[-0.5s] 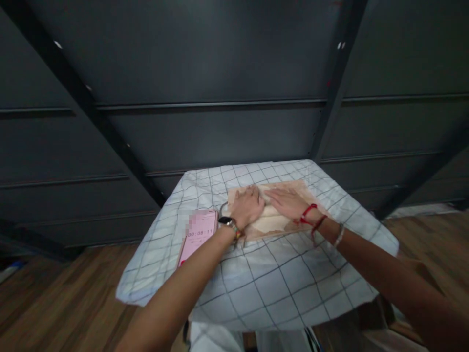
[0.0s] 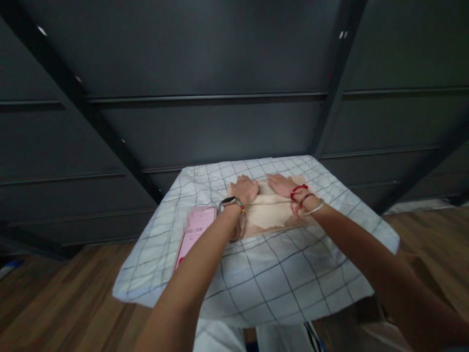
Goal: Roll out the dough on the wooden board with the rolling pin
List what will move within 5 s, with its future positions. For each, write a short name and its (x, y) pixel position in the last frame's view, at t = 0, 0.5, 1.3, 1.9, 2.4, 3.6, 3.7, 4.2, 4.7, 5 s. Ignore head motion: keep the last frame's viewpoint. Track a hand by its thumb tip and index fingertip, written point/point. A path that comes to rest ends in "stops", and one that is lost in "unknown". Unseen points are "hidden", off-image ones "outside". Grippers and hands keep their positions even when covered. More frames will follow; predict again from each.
wooden rolling pin: (269, 200) (267, 205) (266, 211) (264, 211) (264, 214) (265, 219) (266, 218) (264, 213) (267, 205) (267, 205)
right hand: (268, 191)/(263, 185) (266, 191)/(262, 186) (268, 197)/(270, 202) (268, 201)/(270, 204) (267, 207)/(269, 211) (271, 211)/(268, 208) (272, 205)/(266, 202) (275, 200)/(266, 185) (272, 199)/(267, 193) (273, 198)/(270, 194)

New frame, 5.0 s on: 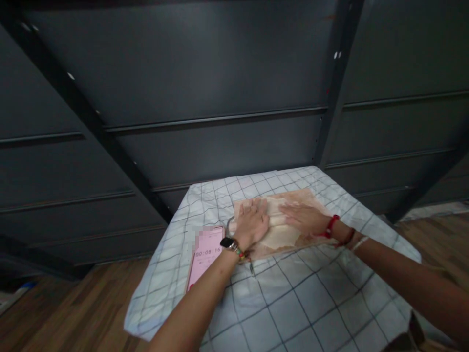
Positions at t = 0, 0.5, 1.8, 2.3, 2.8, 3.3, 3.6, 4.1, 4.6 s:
wooden rolling pin: (275, 220) (273, 215) (276, 221) (278, 220) (274, 217) (276, 217) (278, 214) (278, 213) (276, 208)
left hand: (265, 209)/(264, 198) (264, 210)/(261, 199) (265, 212)/(263, 212) (266, 212)/(264, 211) (264, 207)/(263, 202) (265, 207)/(264, 201) (266, 208)/(264, 205) (265, 207)/(264, 205) (259, 199)/(257, 197)

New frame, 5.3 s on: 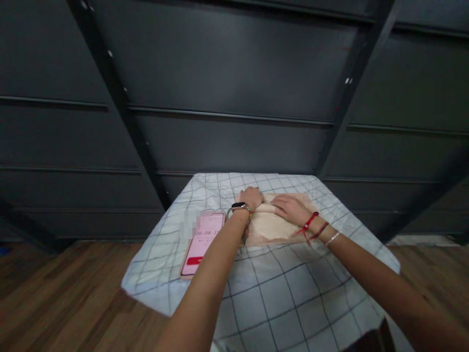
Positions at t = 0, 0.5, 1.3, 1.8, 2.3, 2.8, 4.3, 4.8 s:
right hand: (275, 210)/(271, 207) (274, 207)/(276, 210) (284, 213)/(277, 213) (277, 217)/(271, 218) (278, 218)/(272, 222) (282, 220)/(274, 220) (289, 223)/(279, 219) (289, 227)/(283, 226)

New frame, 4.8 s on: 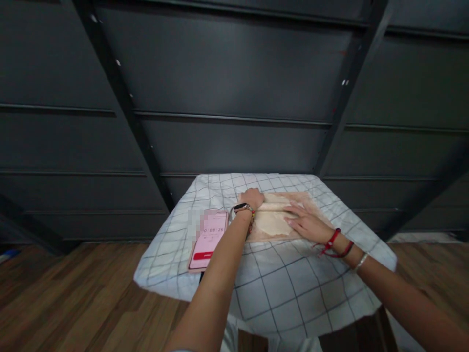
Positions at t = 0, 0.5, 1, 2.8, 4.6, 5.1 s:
wooden rolling pin: (274, 206) (273, 206) (273, 205) (274, 207) (275, 208) (274, 220)
left hand: (261, 194)/(258, 195) (261, 193)/(257, 195) (260, 193)/(257, 195) (265, 201)/(263, 192) (274, 208)/(271, 196) (267, 204)/(264, 190)
right hand: (288, 222)/(283, 222) (287, 217)/(281, 217) (289, 217)/(280, 216) (278, 207)/(275, 200) (276, 207)/(270, 198) unknown

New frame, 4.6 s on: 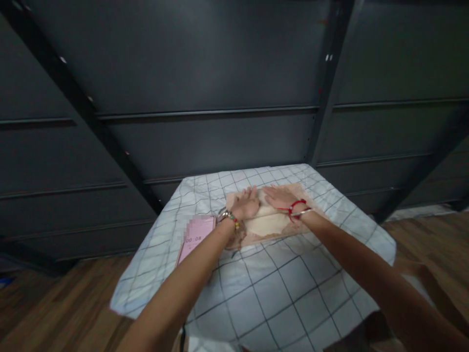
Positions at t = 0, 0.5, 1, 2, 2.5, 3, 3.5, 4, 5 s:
wooden rolling pin: (267, 209) (267, 222) (266, 208) (268, 214) (268, 222) (266, 218) (264, 208) (265, 212) (265, 235)
left hand: (265, 210)/(262, 197) (257, 207)/(254, 190) (248, 191)/(241, 181) unknown

